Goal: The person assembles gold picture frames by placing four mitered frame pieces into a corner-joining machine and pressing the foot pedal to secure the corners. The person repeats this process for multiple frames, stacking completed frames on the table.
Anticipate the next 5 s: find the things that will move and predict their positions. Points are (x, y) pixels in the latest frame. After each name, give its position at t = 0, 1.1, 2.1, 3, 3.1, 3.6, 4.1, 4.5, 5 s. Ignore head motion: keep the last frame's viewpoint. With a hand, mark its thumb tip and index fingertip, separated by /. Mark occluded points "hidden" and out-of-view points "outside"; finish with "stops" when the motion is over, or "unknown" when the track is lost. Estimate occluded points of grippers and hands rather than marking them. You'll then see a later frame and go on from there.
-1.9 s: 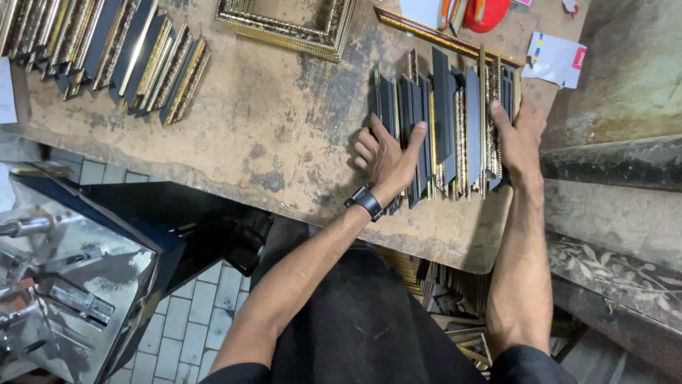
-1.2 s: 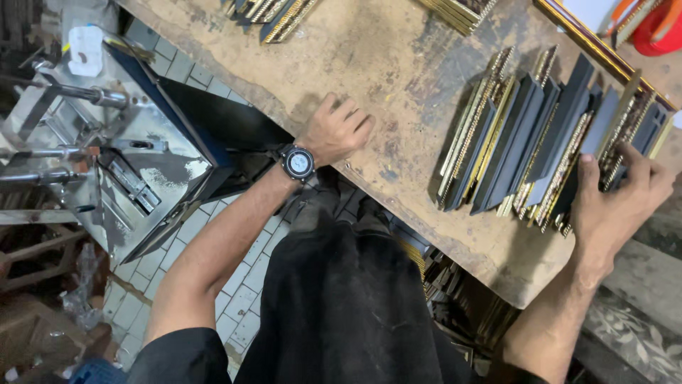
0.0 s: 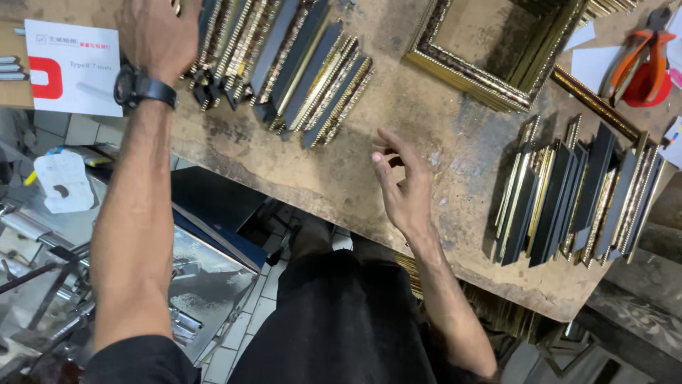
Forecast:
bunch of short gold and black frame pieces: (272, 59) (293, 97) (275, 20) stops
short mitered gold frame piece with black back: hidden hidden hidden (435, 118) (432, 105) (298, 281) outside (79, 355) (88, 355)
long mitered gold frame piece with black back: hidden hidden hidden outside outside (414, 282) outside (51, 377) (66, 365)
left hand: outside (242, 69)/(207, 47) (249, 143)/(238, 120) (442, 161)/(427, 145) (429, 147)/(419, 136) (310, 313)/(295, 301) outside (91, 362)/(66, 367) (94, 357)/(77, 359)
right hand: (374, 162)/(382, 138) (334, 136)/(379, 105) (459, 217)/(449, 204) (634, 173)/(674, 154) (633, 176)/(662, 159) (674, 254)/(669, 221) (196, 350)/(161, 359) (123, 313)/(106, 310) (127, 304)/(107, 307)

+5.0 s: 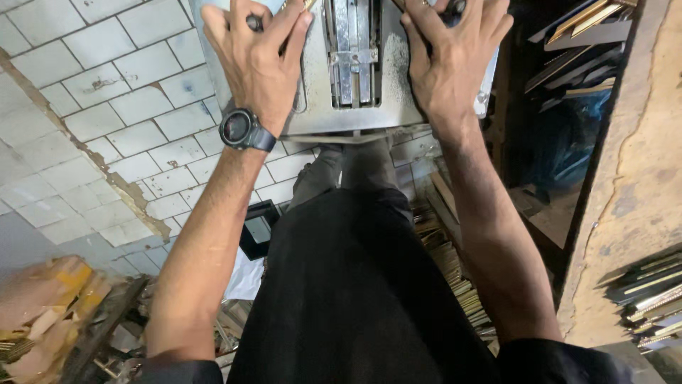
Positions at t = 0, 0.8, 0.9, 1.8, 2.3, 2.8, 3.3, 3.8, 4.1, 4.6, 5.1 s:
short mitered gold frame piece with black back: (298, 11) outside outside outside outside outside (325, 7) (388, 240) (345, 272) (317, 279) (327, 292)
long mitered gold frame piece with black back: (410, 11) outside outside (497, 90) (497, 90) (497, 90) (435, 82) (458, 339) (445, 376) (398, 371) outside
left hand: (305, 22)/(302, 0) outside outside (287, 87)/(268, 71) (270, 47)/(251, 71) (209, 157)/(195, 140) (295, 206)/(269, 204) (380, 243)/(384, 226) (383, 281)/(393, 281) (355, 295)/(364, 298) (362, 303)/(373, 306)
right hand: (412, 24)/(410, 0) (404, 2)/outside (403, 4)/outside (567, 218)/(561, 204) (526, 208)/(519, 198) (508, 202)/(518, 187) (412, 90)/(447, 56) (418, 280)/(431, 268) (391, 286)/(403, 275) (372, 275)/(389, 274) (376, 285)/(397, 287)

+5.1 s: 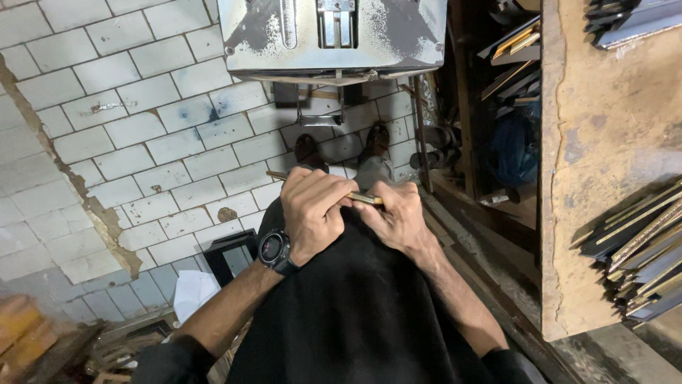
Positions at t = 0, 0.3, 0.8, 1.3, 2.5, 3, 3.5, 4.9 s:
short mitered gold frame piece with black back: (312, 186) (316, 194) (316, 186) (339, 168) (389, 144) (388, 149) (347, 127) (398, 153)
long mitered gold frame piece with black back: (378, 198) (384, 193) (389, 198) (457, 187) (516, 151) (515, 144) (600, 117) (644, 94)
left hand: (342, 188)/(352, 185) (349, 192)/(356, 188) (351, 192)/(358, 188) (375, 176)/(388, 169) (420, 144)/(438, 129) (417, 146)/(427, 135) (377, 129)/(359, 108) (419, 148)/(419, 130)
right hand: (357, 199)/(376, 202) (359, 196)/(380, 201) (358, 203)/(377, 203) (375, 194)/(395, 197) (444, 153)/(455, 159) (434, 148)/(448, 158) (515, 88)/(532, 89) (619, 189)/(627, 166)

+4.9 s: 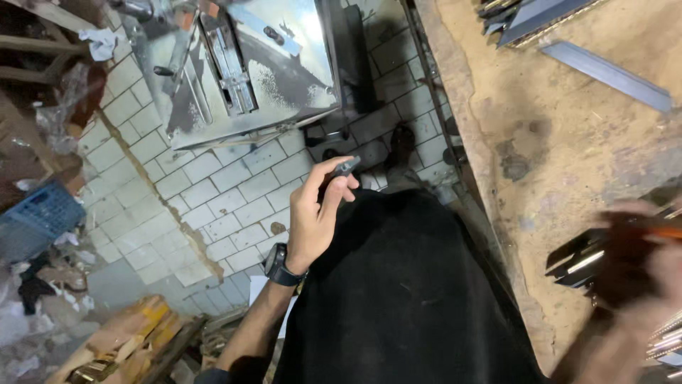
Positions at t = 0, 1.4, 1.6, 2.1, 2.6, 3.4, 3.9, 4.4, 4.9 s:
short mitered gold frame piece with black back: (336, 174) (283, 189) (272, 182) (246, 126) (232, 151) (211, 190) (212, 188) (203, 186) (190, 188)
orange-handled pliers: (655, 231) (253, 264) (239, 263) (196, 234) (125, 340) (121, 313) (68, 333) (55, 333) (48, 336)
left hand: (346, 171)/(352, 152) (297, 189)/(311, 175) (295, 186)/(308, 169) (266, 124)/(269, 92) unknown
right hand: (602, 222)/(632, 190) (367, 237)/(330, 243) (364, 224)/(334, 247) (337, 175)/(322, 195) (329, 225)/(313, 231) (318, 224)/(285, 240) (298, 239)/(278, 238) (305, 232)/(265, 253) (298, 239)/(270, 273)

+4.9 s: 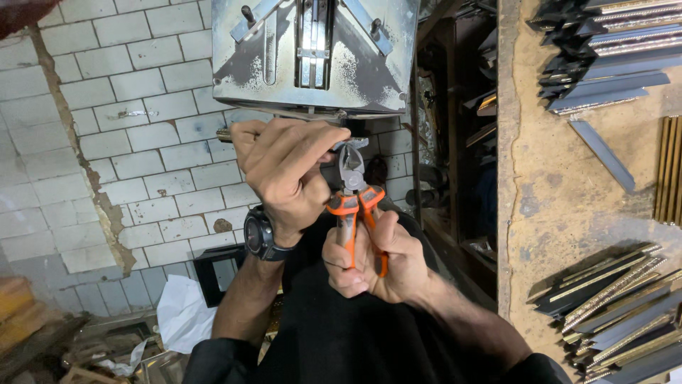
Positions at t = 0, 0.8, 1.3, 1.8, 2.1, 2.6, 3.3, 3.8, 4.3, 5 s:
short mitered gold frame piece with black back: (293, 139) (326, 143) (322, 132) (269, 129) (248, 128) (263, 148) (341, 160) (368, 166) (447, 139) (415, 140)
long mitered gold frame piece with black back: hidden hidden hidden hidden hidden hidden hidden (671, 312) (468, 132) (431, 133)
orange-handled pliers: (356, 207) (372, 222) (368, 207) (504, 110) (526, 134) hidden hidden hidden hidden hidden
left hand: (314, 158)/(337, 129) (338, 163)/(366, 160) (325, 148)/(342, 133) outside (242, 112)/(252, 114) (269, 123)/(270, 125) (357, 130)/(351, 134) (373, 152)/(382, 140) (454, 150)/(450, 124) (429, 131)/(424, 103)
right hand: (395, 208)/(340, 244) (362, 281)/(345, 271) (366, 249)/(351, 255) (479, 126)/(452, 146) (448, 161)/(452, 141) outside (607, 299)/(634, 318) (647, 320)/(664, 327) (449, 198)/(475, 162) (409, 228)/(435, 185)

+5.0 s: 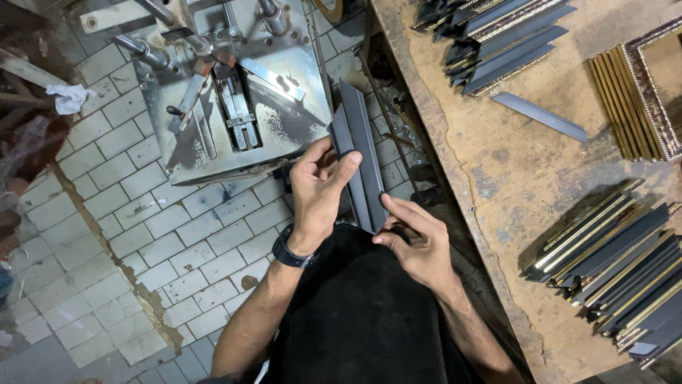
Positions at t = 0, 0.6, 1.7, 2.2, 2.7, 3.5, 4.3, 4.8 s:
short mitered gold frame piece with black back: (350, 165) (339, 147) (198, 148) (146, 131) (146, 179) (246, 120) (234, 98) (242, 70)
long mitered gold frame piece with black back: (363, 155) (359, 138) (319, 142) (253, 88) (220, 139) (266, 113) (311, 93) (286, 60)
left hand: (355, 157)/(349, 134) (358, 165)/(361, 163) (203, 169)/(201, 157) (151, 163)/(150, 155) (150, 190)/(175, 190) (268, 149)/(274, 144) (234, 128)/(226, 110) (244, 83)/(235, 66)
right hand: (377, 235)/(383, 195) (365, 226)/(374, 198) (325, 173)/(323, 152) (280, 136)/(274, 107) (231, 144)/(227, 132) (302, 194)/(292, 149) (330, 118)/(327, 94) (302, 79)/(296, 62)

